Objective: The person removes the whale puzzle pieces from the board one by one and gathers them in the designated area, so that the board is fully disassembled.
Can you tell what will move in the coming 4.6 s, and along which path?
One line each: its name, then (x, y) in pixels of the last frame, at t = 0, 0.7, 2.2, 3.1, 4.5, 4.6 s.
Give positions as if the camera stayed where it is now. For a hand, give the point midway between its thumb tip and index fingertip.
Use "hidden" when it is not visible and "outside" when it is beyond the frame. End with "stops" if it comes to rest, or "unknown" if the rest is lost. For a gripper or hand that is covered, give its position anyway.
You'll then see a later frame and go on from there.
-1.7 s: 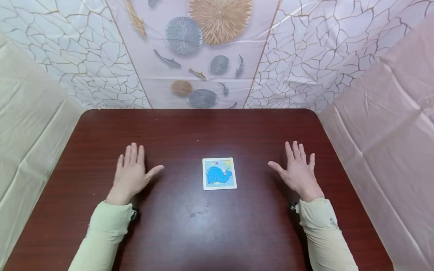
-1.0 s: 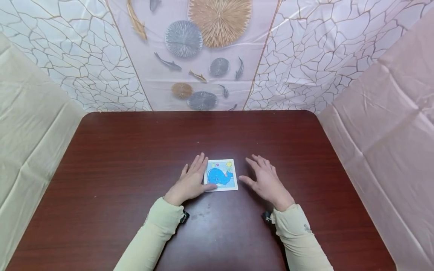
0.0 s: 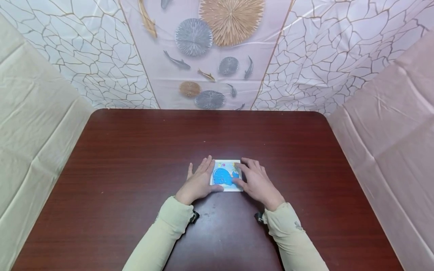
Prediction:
right hand: (238, 172) (220, 169) stops

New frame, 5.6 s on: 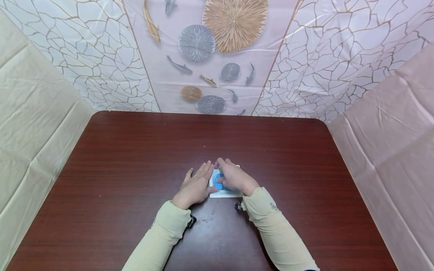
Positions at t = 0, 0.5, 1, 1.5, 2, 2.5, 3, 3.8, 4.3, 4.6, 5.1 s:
pale blue corner puzzle piece: (216, 172) (216, 172) (216, 172) (216, 173) (216, 173) (216, 172) (216, 172) (216, 172) (219, 173) (234, 170) (258, 171)
right hand: (221, 174) (221, 174) (220, 174) (220, 173) (220, 173) (221, 173) (221, 173) (221, 171) (225, 172) (239, 167) (262, 167)

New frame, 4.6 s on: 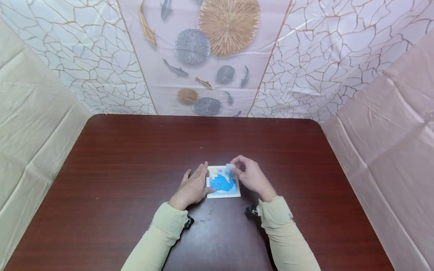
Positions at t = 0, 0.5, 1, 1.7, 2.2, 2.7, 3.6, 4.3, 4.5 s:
pale blue corner puzzle piece: (230, 169) (254, 171) stops
right hand: (235, 167) (258, 167) (260, 168) (260, 170) (261, 169) (260, 168) (233, 171) (226, 175) (225, 175)

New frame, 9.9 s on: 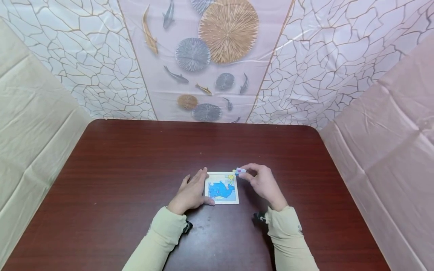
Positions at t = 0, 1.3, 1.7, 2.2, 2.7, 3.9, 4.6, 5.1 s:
puzzle piece with purple spot: (239, 172) (271, 177) stops
right hand: (243, 173) (277, 173) stops

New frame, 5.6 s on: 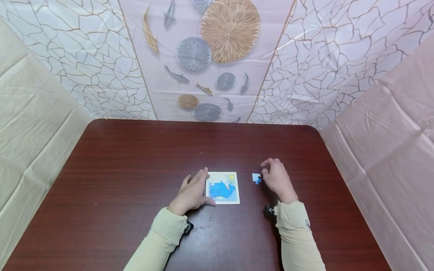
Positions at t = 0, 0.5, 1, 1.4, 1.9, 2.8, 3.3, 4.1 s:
right hand: (267, 168) (239, 173) (233, 180) stops

